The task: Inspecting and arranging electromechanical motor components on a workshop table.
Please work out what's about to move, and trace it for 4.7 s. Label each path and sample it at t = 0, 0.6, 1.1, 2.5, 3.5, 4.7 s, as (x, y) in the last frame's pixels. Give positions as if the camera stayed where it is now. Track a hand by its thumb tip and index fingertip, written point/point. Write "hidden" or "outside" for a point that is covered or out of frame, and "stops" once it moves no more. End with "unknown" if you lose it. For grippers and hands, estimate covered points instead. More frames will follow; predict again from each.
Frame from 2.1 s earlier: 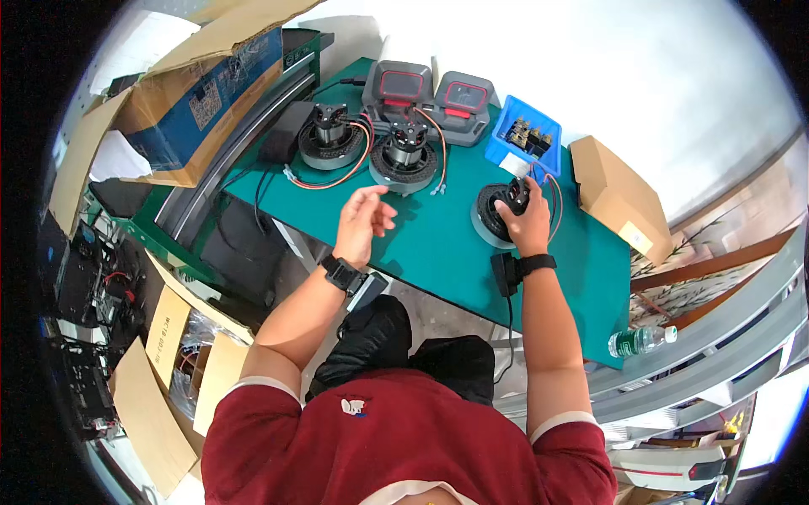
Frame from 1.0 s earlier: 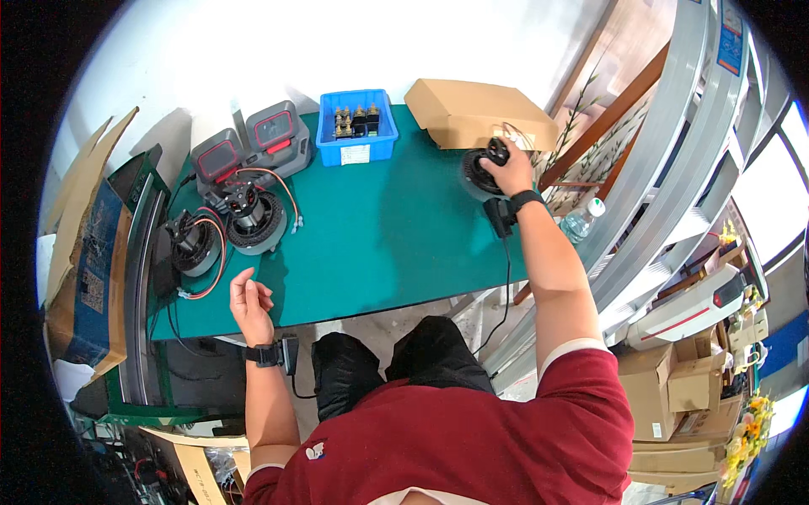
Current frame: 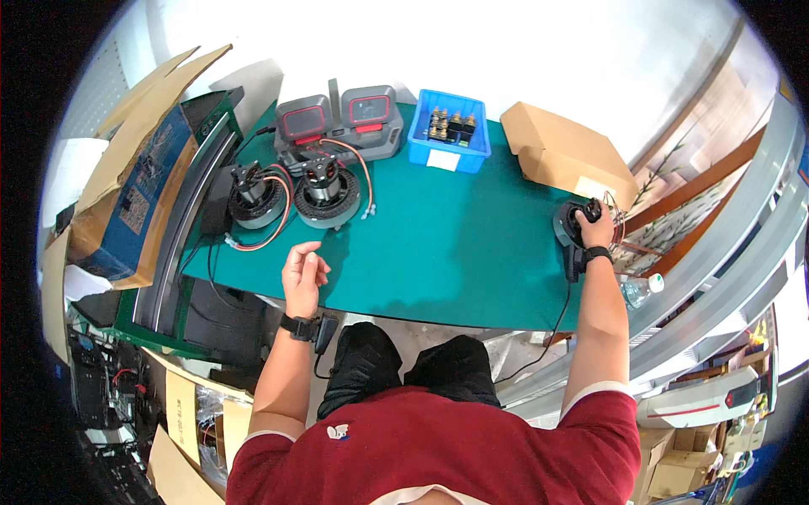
black and silver motor with wires: (326, 193) (326, 193) (326, 193) (323, 196) (488, 190) (453, 209)
left hand: (313, 253)/(319, 245) (317, 255)/(323, 247) (325, 255)/(327, 257) (340, 260)/(342, 261) (321, 248)/(325, 247) (400, 188)/(451, 209)
right hand: (579, 212)/(599, 198) (585, 206)/(613, 192) (479, 233)/(487, 233) (323, 191)/(324, 153) (493, 180)/(504, 151) (481, 183)/(471, 171)

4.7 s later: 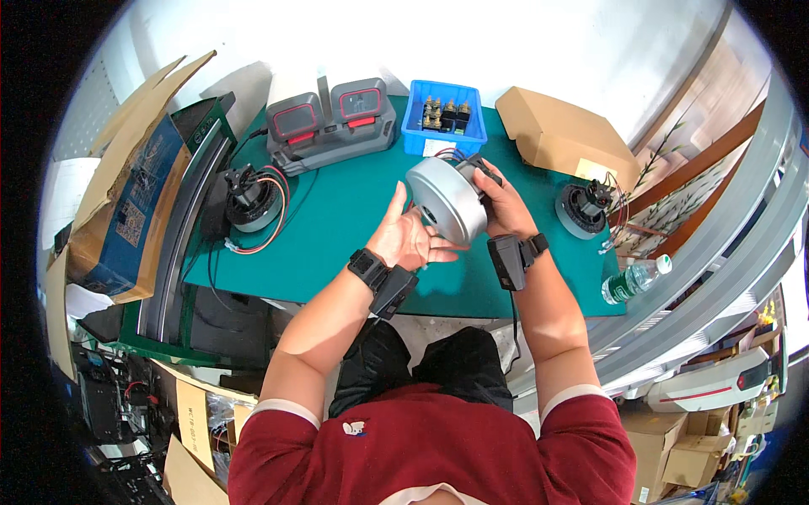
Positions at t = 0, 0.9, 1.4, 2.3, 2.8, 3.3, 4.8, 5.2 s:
black and silver motor with wires: (451, 198) (412, 157) (423, 165) (435, 166) (423, 170) (417, 169) (453, 166) (436, 174)
left hand: (396, 180)/(450, 199) (363, 163)/(407, 151) (391, 182)/(397, 155) (380, 180)/(393, 151) (378, 180)/(392, 154) (405, 188)/(382, 162) (348, 160)/(371, 159) (378, 165)/(431, 173)
right hand: (479, 170)/(468, 158) (464, 178)/(464, 158) (449, 192)/(455, 171) (466, 199)/(465, 168) (449, 207)/(467, 163) (423, 212)/(457, 167) (448, 195)/(477, 173) (437, 207)/(463, 177)

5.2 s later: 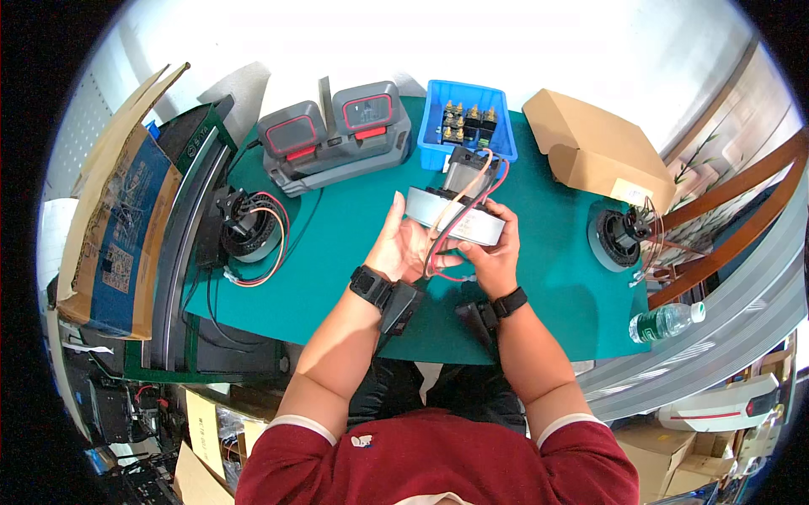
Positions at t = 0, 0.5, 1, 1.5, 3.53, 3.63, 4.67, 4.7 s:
black and silver motor with wires: (459, 203) (457, 204) (431, 194) (423, 190) (428, 182) (431, 180) (453, 208) (453, 210)
left hand: (390, 191)/(452, 198) (387, 201)/(454, 194) (392, 210)/(424, 185) (397, 218)/(390, 179) (401, 206)/(406, 180) (406, 209)/(406, 182) (406, 201)/(428, 197) (407, 202)/(429, 197)
right hand: (459, 242)/(489, 205) (459, 246)/(489, 199) (513, 239)/(535, 187) (456, 238)/(483, 197) (483, 220)/(486, 205) (474, 220)/(464, 215) (493, 218)/(486, 228) (493, 218)/(486, 227)

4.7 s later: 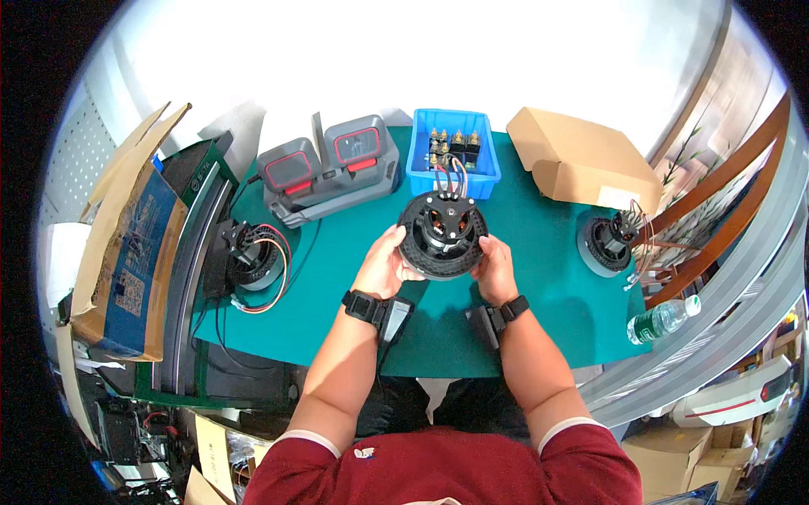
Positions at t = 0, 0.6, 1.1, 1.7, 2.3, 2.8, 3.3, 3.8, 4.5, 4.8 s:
left hand: (399, 228)/(419, 222) (405, 238)/(416, 217) (408, 241)/(413, 222) (412, 246)/(415, 223) (408, 236)/(415, 219) (415, 237)/(406, 219) (429, 251)/(410, 219) stops
right hand: (481, 237)/(475, 247) (497, 226)/(476, 246) (490, 231)/(476, 248) (487, 234)/(470, 232) (488, 233)/(470, 235) (493, 230)/(484, 217) (442, 263)/(490, 213) (441, 274)/(482, 228) (442, 262)/(488, 218) (443, 261)/(489, 216)

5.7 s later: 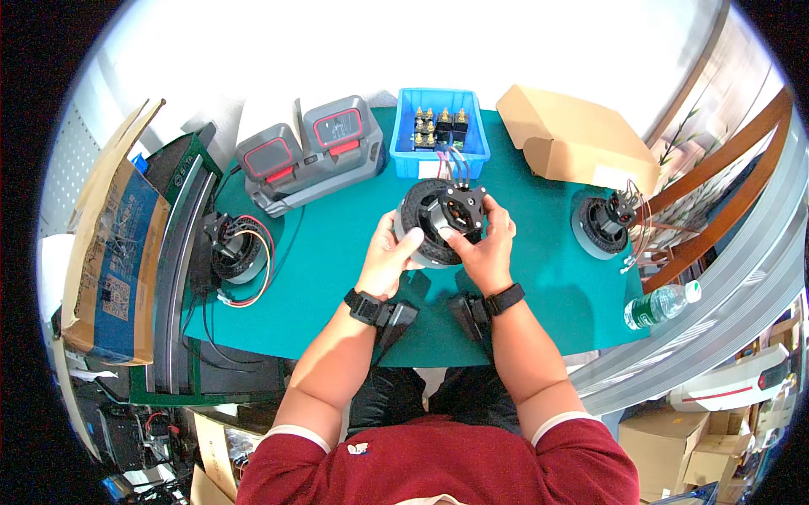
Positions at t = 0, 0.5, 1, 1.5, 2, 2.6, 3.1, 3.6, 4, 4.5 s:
black and silver motor with wires: (441, 221) (437, 220) (432, 221) (432, 221) (433, 216) (436, 210) (426, 199) (459, 236) (536, 227) (550, 156)
left hand: (420, 230)/(412, 208) (421, 238)/(413, 204) (394, 217)/(403, 203) (395, 218)/(408, 197) (400, 222)/(399, 197) (421, 231)/(411, 196) (437, 237)/(403, 191) (393, 209)/(414, 194) stops
right hand: (442, 236)/(481, 195) (446, 236)/(482, 196) (469, 227)/(468, 192) (472, 228)/(466, 193) (475, 227)/(472, 193) (463, 227)/(485, 188) (439, 206)/(480, 162) (479, 242)/(499, 190) (545, 222)/(567, 185) (567, 151)/(596, 123)

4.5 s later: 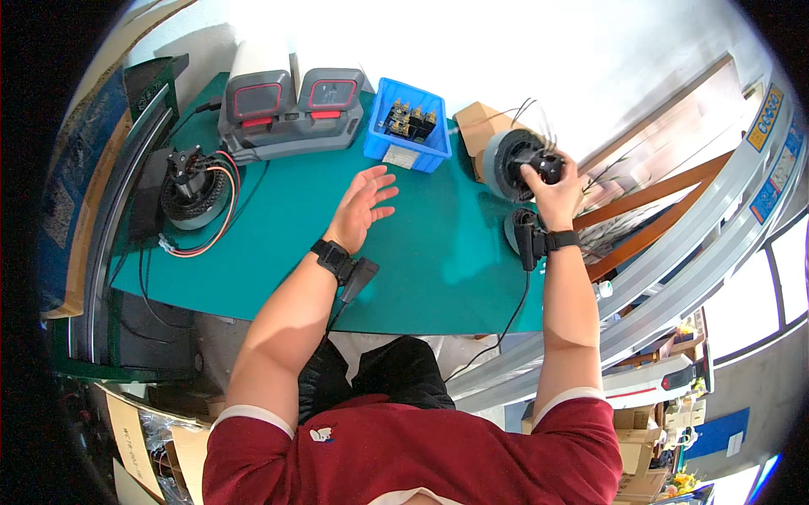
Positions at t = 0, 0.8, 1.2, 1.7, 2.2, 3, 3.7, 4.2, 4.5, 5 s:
black and silver motor with wires: (520, 165) (479, 230) (477, 222) stops
black and silver motor with wires: (193, 192) (193, 192) (193, 192) (193, 192) (193, 192) (196, 184) (201, 193) (302, 198) (388, 199) (388, 173)
left hand: (372, 179)/(383, 169) (375, 182)/(389, 176) (373, 183)/(388, 177) (376, 181)/(390, 177) (375, 174)/(368, 163) (194, 187)/(165, 145) (204, 176)/(172, 137) (283, 194)/(250, 124) (375, 205)/(326, 115) (400, 197)/(356, 117)
right hand: (526, 166)/(553, 150) (481, 221)/(503, 204) (478, 209)/(507, 201) (548, 206)/(549, 209) (492, 243)/(498, 234) (436, 281)/(437, 273) (434, 285)/(435, 279) (434, 286)/(446, 265) (442, 239)/(434, 217) (409, 202)/(399, 204)

